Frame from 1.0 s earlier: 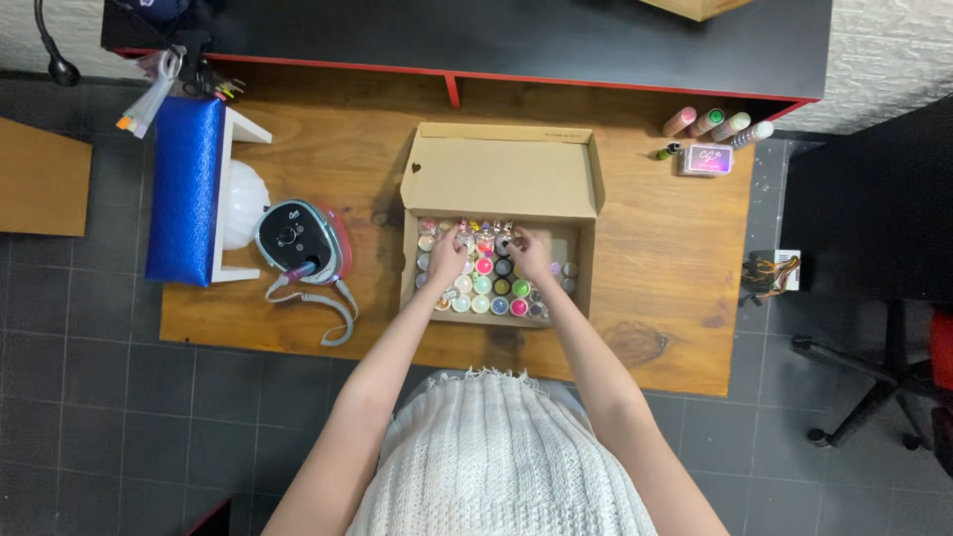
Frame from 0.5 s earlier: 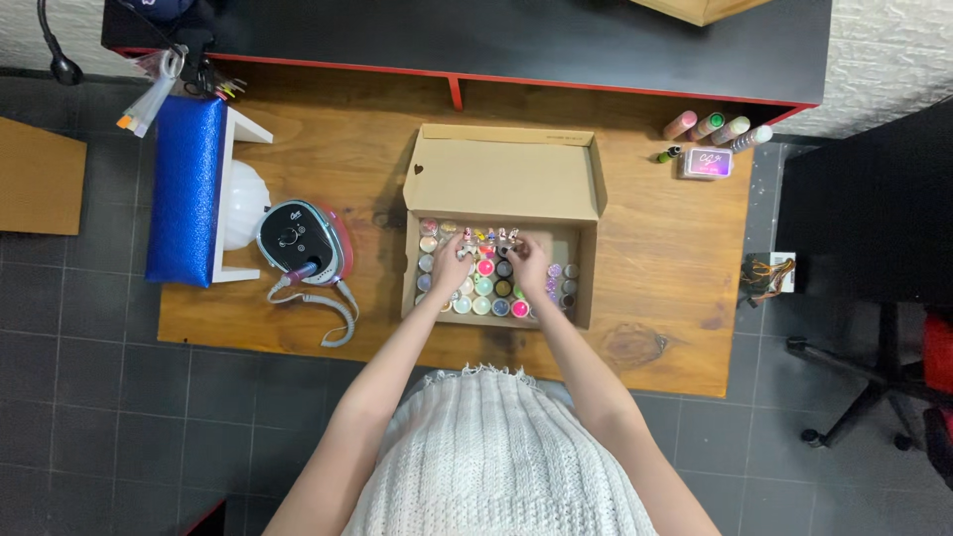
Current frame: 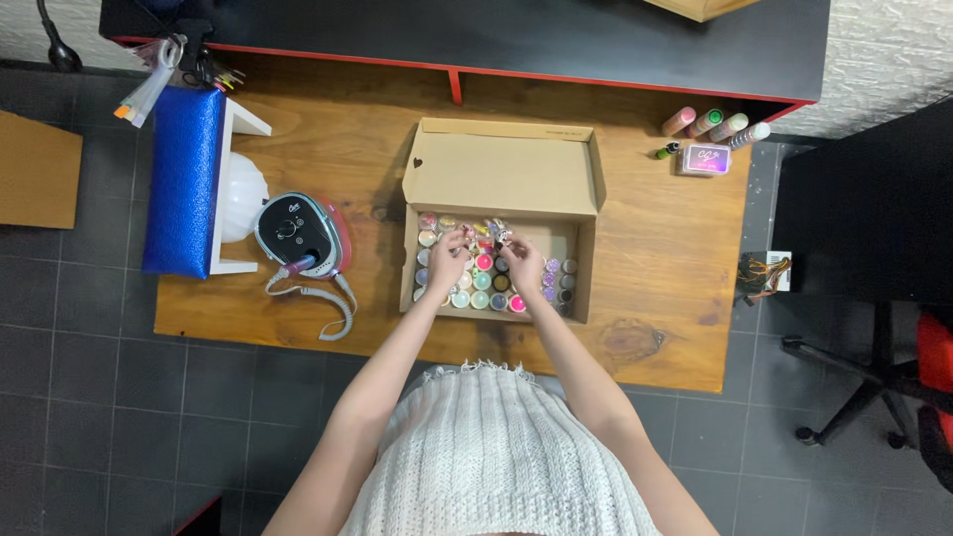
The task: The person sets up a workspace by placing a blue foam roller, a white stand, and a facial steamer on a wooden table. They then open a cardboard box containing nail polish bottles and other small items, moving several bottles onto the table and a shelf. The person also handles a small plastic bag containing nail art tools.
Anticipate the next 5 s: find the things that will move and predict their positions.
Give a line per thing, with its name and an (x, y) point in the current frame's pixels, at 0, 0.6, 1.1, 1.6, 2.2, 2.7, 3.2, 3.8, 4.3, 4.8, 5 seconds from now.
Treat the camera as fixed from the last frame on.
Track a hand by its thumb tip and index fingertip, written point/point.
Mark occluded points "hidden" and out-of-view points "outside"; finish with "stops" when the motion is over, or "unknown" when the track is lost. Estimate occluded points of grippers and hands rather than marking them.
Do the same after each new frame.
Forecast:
strip of decorated nail tips: (485, 237) (495, 239) (506, 236) (521, 245) (532, 253) (537, 255) (536, 257) (487, 276) (325, 378) (175, 458) (138, 445)
left hand: (465, 249)/(462, 232) (465, 239)/(458, 226) (468, 247)/(461, 228) (485, 254)/(484, 232) (509, 260)/(509, 243) (510, 257)/(514, 245) (513, 260)/(514, 244) (463, 287)/(453, 260) (308, 395)/(276, 373) (160, 472)/(128, 455) (125, 456)/(92, 438)
right hand: (500, 247)/(506, 236) (524, 256)/(529, 244) (539, 250)/(545, 238) (549, 258)/(554, 241) (559, 266)/(568, 248) (564, 266)/(571, 252) (566, 267)/(572, 255) (519, 296)/(520, 267) (366, 377)/(353, 355) (210, 468)/(193, 448) (164, 466)/(148, 445)

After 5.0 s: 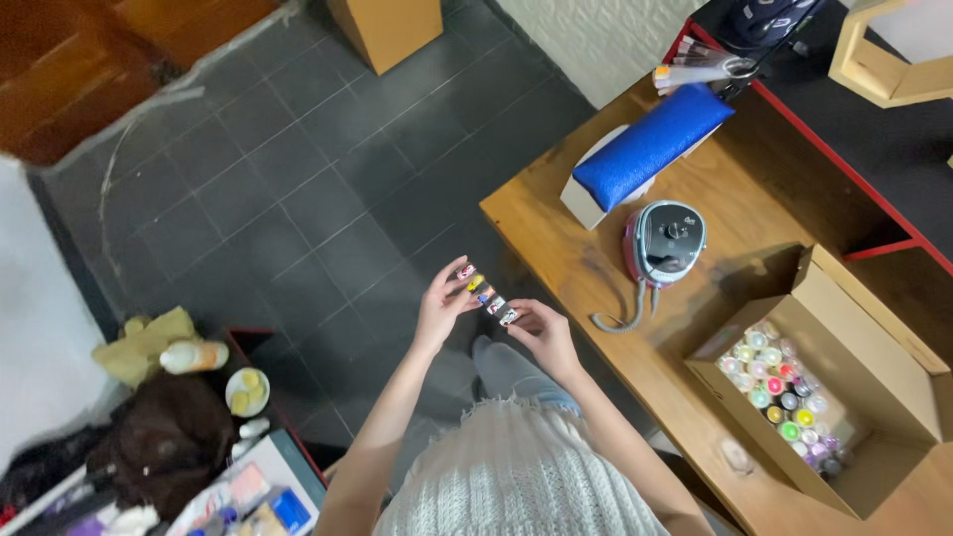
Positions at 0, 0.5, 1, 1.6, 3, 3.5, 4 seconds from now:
strip of decorated nail tips: (488, 295) (505, 183) (542, 165) (559, 179) (553, 192) stops
left hand: (467, 292)/(461, 260) (498, 177)/(488, 142) (537, 152)/(549, 123) (547, 155)/(568, 152) (521, 170)/(531, 171) (506, 231)/(512, 241) (592, 361)/(600, 373)
right hand: (506, 330)/(510, 305) (506, 211)/(517, 199) (527, 181)/(543, 176) (540, 184)/(554, 185) (529, 205)/(544, 208) (524, 280)/(538, 281) (557, 426)/(568, 427)

